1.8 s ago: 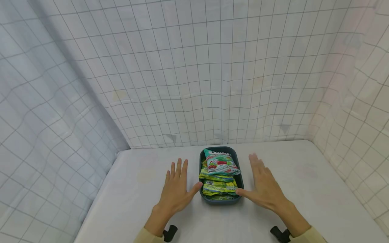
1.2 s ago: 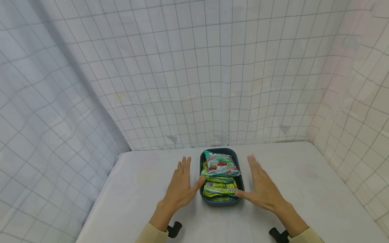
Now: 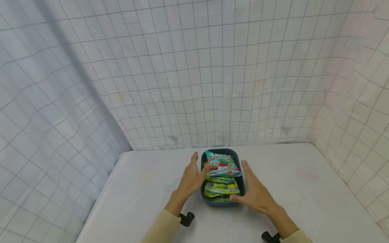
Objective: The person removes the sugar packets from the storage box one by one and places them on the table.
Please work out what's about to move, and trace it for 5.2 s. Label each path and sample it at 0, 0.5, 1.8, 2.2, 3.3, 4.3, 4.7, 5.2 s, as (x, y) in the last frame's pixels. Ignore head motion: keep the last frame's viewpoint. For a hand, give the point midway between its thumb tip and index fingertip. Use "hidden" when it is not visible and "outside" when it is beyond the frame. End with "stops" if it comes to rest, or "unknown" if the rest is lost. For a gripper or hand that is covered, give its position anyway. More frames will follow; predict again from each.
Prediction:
teal Fox's candy packet: (222, 165) (222, 165) (222, 164) (223, 164) (221, 164) (219, 162) (220, 158) (211, 156)
left hand: (197, 157) (201, 154) (207, 157) (209, 158) (207, 157) (202, 154) (203, 151) (194, 150)
right hand: (230, 178) (229, 180) (227, 186) stops

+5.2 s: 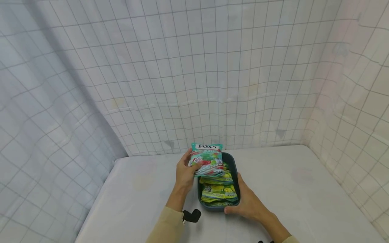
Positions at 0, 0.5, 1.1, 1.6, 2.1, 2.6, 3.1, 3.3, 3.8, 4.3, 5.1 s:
teal Fox's candy packet: (207, 160) (195, 160) (183, 160) (184, 169) (186, 174) (186, 177) (186, 178) (187, 179) (187, 181) stops
left hand: (190, 154) (180, 156) (164, 159) (165, 167) (167, 171) (168, 174) (169, 175) (169, 177) (168, 177) (162, 175) (162, 165)

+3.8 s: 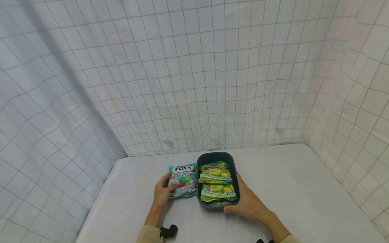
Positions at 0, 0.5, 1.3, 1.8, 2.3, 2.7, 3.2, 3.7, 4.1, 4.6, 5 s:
left hand: (168, 177) (161, 175) (161, 165) (167, 161) (177, 157) (183, 155) (192, 155) (196, 157) (198, 160) (201, 163) (202, 165)

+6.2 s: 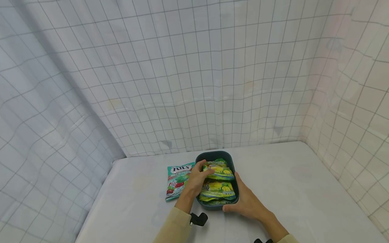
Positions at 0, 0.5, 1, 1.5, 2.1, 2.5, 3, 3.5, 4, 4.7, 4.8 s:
green and yellow Fox's candy packet: (218, 171) (218, 171) (218, 171) (219, 170) (217, 171) (217, 171) (217, 170) (216, 168) (213, 167) (209, 166) (207, 166)
left hand: (203, 164) (206, 164) (208, 164) (208, 164) (208, 165) (206, 166) (206, 165) (205, 164) (203, 164) (196, 163) (195, 163)

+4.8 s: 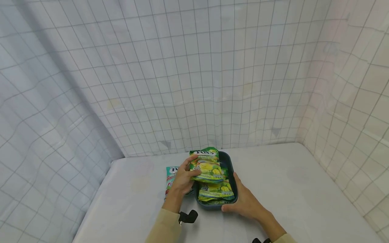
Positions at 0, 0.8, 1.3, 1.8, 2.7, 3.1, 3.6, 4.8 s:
green and yellow Fox's candy packet: (206, 166) (197, 165) (188, 166) (181, 165) (174, 163) (176, 161) (173, 163) (163, 177)
left hand: (194, 163) (179, 162) (169, 166) (161, 166) (148, 167) (144, 170) (140, 174) (137, 183)

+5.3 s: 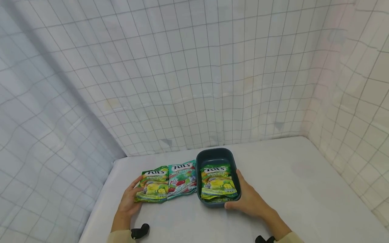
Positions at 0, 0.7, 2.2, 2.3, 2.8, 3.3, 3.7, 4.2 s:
left hand: (139, 180) (135, 182) (153, 160) (154, 159) (163, 157) (171, 156) (180, 158) (188, 162)

